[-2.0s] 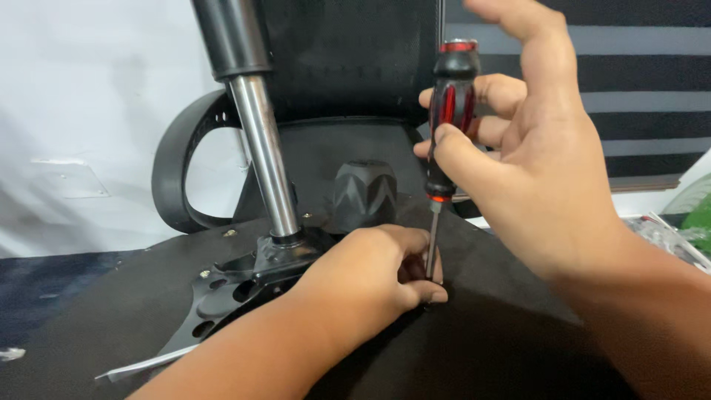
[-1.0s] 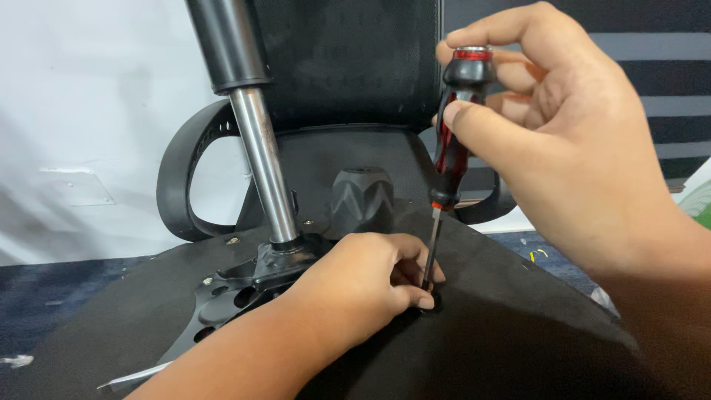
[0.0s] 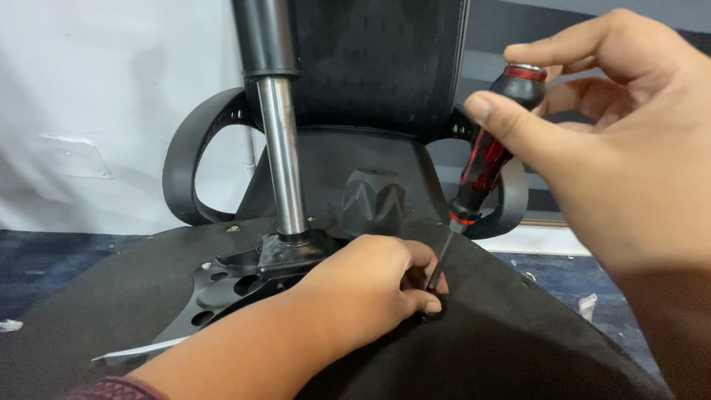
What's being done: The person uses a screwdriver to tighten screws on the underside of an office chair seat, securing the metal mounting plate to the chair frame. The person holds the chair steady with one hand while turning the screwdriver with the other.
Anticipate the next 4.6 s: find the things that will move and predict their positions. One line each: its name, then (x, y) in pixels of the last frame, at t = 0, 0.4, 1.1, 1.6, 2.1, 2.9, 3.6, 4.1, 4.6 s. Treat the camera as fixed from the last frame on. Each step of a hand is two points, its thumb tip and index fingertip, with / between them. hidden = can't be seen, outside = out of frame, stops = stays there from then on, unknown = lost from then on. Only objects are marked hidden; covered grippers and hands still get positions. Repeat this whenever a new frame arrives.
red and black screwdriver: (478, 178) (479, 182) (482, 179) (483, 179) (486, 177) (486, 174) (500, 182) (483, 175) (491, 175)
left hand: (439, 311)/(434, 298) (439, 307)/(432, 296) (438, 306)/(434, 295) (441, 310)/(433, 294) (441, 312)/(438, 290) (442, 310)/(433, 296) (435, 303)/(440, 281) (434, 298)/(438, 278) (440, 304)/(434, 284)
right hand: (486, 103)/(511, 60) (496, 98)/(541, 59) (506, 89)/(525, 62) (526, 94)/(525, 57) (532, 98)/(535, 63) (516, 101)/(540, 67) (531, 122)/(567, 65) (485, 161)/(542, 53) (499, 170)/(549, 49)

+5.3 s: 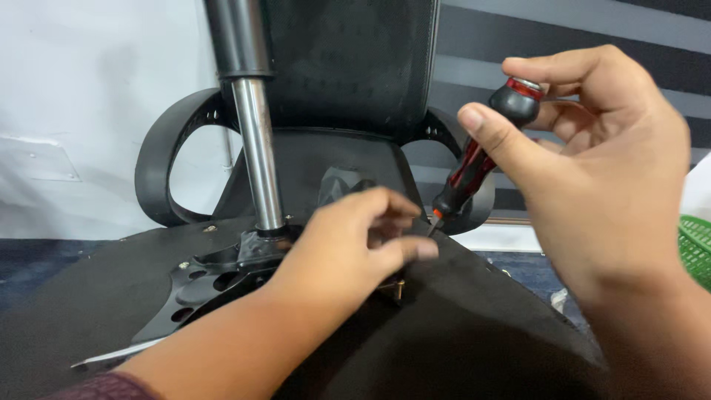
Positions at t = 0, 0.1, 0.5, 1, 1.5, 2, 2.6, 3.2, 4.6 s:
red and black screwdriver: (463, 181) (458, 175) (444, 172) (444, 167) (371, 171) (301, 159) (302, 163) (301, 160) (321, 178)
left hand: (435, 250)/(415, 219) (429, 221)/(424, 189) (417, 227)/(428, 202) (435, 228)/(431, 215) (405, 219)/(384, 210) (348, 183)/(342, 175) (348, 188)/(342, 180) (349, 187)/(342, 179) (356, 214)/(355, 198)
right hand: (473, 119)/(508, 66) (489, 113)/(505, 64) (485, 106)/(488, 64) (453, 143)/(484, 48) (395, 305)/(394, 277) (398, 303)/(400, 286) (394, 298)/(401, 292) (389, 297)/(381, 290) (404, 290)/(396, 285)

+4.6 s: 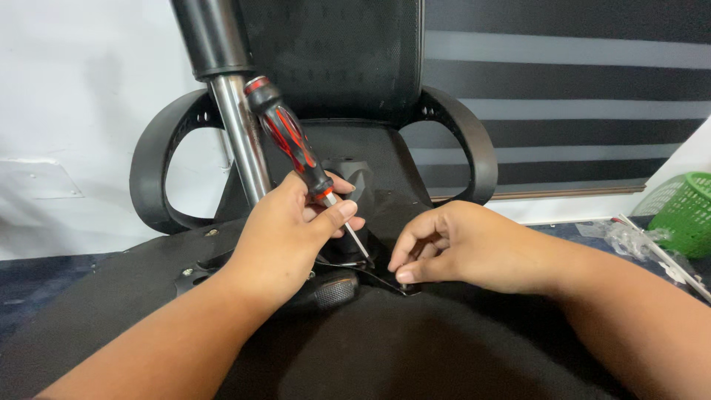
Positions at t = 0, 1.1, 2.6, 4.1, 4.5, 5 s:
red and black screwdriver: (310, 172) (311, 173) (333, 176) (402, 151) (386, 152) (386, 156)
left hand: (349, 206)/(348, 190) (349, 210)/(346, 195) (376, 217)/(373, 191) (415, 213)/(406, 191) (404, 202)/(406, 162) (408, 202)/(408, 146)
right hand: (404, 278)/(396, 274) (404, 280)/(393, 270) (397, 276)/(404, 273) (401, 284)/(409, 273) (400, 267)/(413, 279) (401, 268)/(415, 280)

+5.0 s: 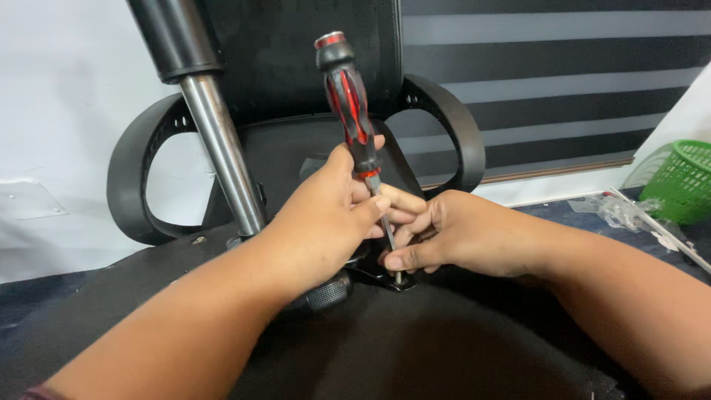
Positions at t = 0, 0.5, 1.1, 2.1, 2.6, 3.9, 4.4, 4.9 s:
red and black screwdriver: (362, 151) (379, 145) (372, 146) (375, 127) (374, 147) (411, 148) (414, 151) (406, 148)
left hand: (388, 197)/(385, 139) (399, 197)/(396, 157) (399, 209)/(392, 160) (395, 268)/(391, 253) (400, 268)/(394, 256) (393, 275)/(398, 247) stops
right hand: (386, 264)/(401, 275) (391, 262)/(402, 271) (387, 267)/(395, 263) (381, 56)/outside (363, 50)/(363, 12) (419, 37)/(422, 16) (449, 44)/(427, 18) (444, 41)/(414, 11)

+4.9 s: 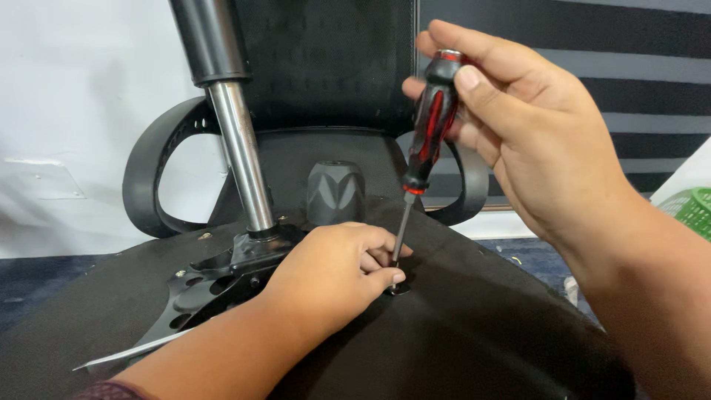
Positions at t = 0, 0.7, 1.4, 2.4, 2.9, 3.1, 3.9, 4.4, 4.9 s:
red and black screwdriver: (421, 162) (438, 165) (418, 162) (426, 164) (435, 165) (444, 167) (434, 172) (454, 169) (444, 171)
right hand: (463, 71)/(437, 42) (445, 80)/(446, 40) (456, 80)/(436, 43) (477, 75)/(462, 57) (476, 78)/(472, 57) (485, 61)/(466, 48) (444, 91)/(437, 67) (472, 80)/(470, 58) (466, 88)/(455, 56)

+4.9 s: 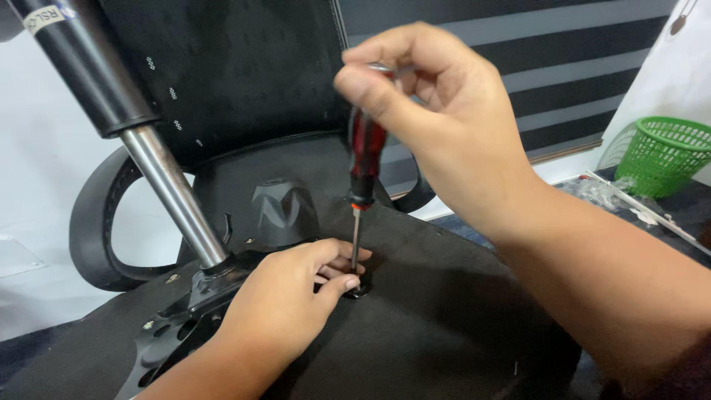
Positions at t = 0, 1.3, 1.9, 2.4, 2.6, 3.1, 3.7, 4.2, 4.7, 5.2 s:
red and black screwdriver: (364, 169) (362, 167) (353, 172) (361, 176) (379, 180) (376, 168) (370, 174) (373, 174) (333, 176) (338, 178)
right hand: (359, 85)/(345, 55) (366, 83)/(353, 50) (368, 79)/(343, 62) (384, 86)/(360, 68) (390, 97)/(387, 72) (395, 94)/(383, 61) (388, 100)/(381, 53) (386, 92)/(393, 47) (315, 144)/(291, 61) (339, 116)/(310, 64)

